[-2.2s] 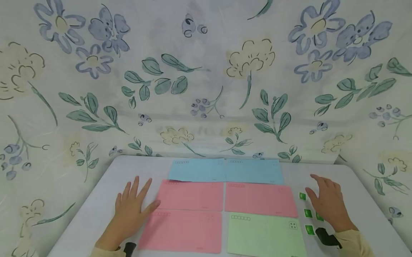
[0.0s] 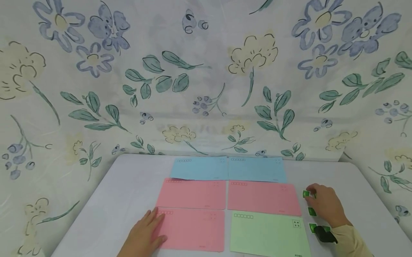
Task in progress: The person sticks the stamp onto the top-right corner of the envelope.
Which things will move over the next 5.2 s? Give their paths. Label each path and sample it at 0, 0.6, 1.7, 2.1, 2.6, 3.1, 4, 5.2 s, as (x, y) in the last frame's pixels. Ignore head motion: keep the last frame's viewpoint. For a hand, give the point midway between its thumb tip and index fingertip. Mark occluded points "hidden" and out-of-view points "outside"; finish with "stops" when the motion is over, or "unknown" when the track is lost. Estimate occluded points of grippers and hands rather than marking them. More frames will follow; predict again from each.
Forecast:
green postage stamp: (306, 193) (306, 195) (297, 191) (290, 191) (280, 192) (269, 193) (247, 199) (220, 206)
right hand: (295, 193) (296, 192) (288, 187) (281, 187) (271, 188) (260, 188) (238, 194) (211, 200)

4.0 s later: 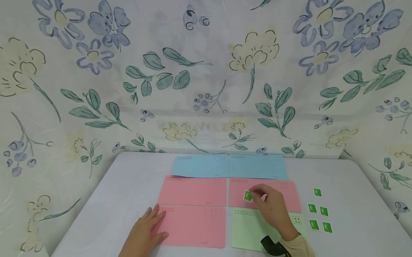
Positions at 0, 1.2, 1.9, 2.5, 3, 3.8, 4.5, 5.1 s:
green postage stamp: (248, 196) (221, 203) (210, 206) (207, 208) (206, 211) stops
right hand: (239, 191) (212, 197) (202, 200) (199, 203) stops

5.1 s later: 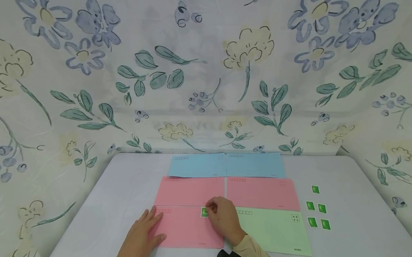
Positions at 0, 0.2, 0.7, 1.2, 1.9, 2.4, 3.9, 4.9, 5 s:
left hand: (155, 222) (155, 222) (155, 222) (155, 223) (155, 222) (156, 222) (156, 222) (160, 218) (162, 217)
right hand: (196, 206) (196, 206) (197, 206) (197, 206) (196, 205) (196, 204) (206, 195) (233, 192) (236, 191)

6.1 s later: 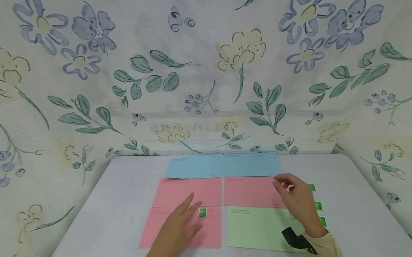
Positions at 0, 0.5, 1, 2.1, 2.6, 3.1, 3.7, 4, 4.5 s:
left hand: (192, 211) (207, 208) (218, 211) (229, 229) (227, 233) unknown
right hand: (262, 179) (271, 176) (282, 175) (299, 176) (300, 179) (302, 182) stops

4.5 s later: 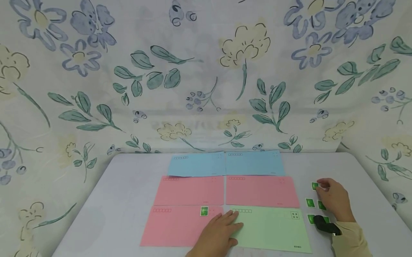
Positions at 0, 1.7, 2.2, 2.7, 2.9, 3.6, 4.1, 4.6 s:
green postage stamp: (315, 186) (312, 183) (310, 183) (306, 181) (305, 181) (295, 182) (290, 186) (287, 194)
right hand: (307, 184) (304, 180) (302, 179) (298, 177) (297, 177) (287, 178) (281, 181) (277, 190)

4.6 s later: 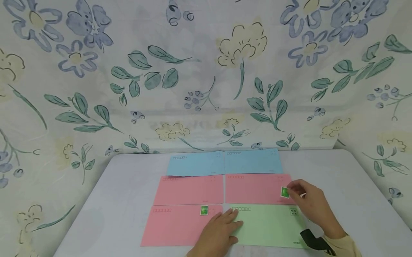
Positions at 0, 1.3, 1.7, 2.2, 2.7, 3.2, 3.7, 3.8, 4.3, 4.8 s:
green postage stamp: (285, 192) (288, 203) (286, 206) (286, 209) stops
right hand: (275, 187) (277, 198) (275, 201) (274, 204) stops

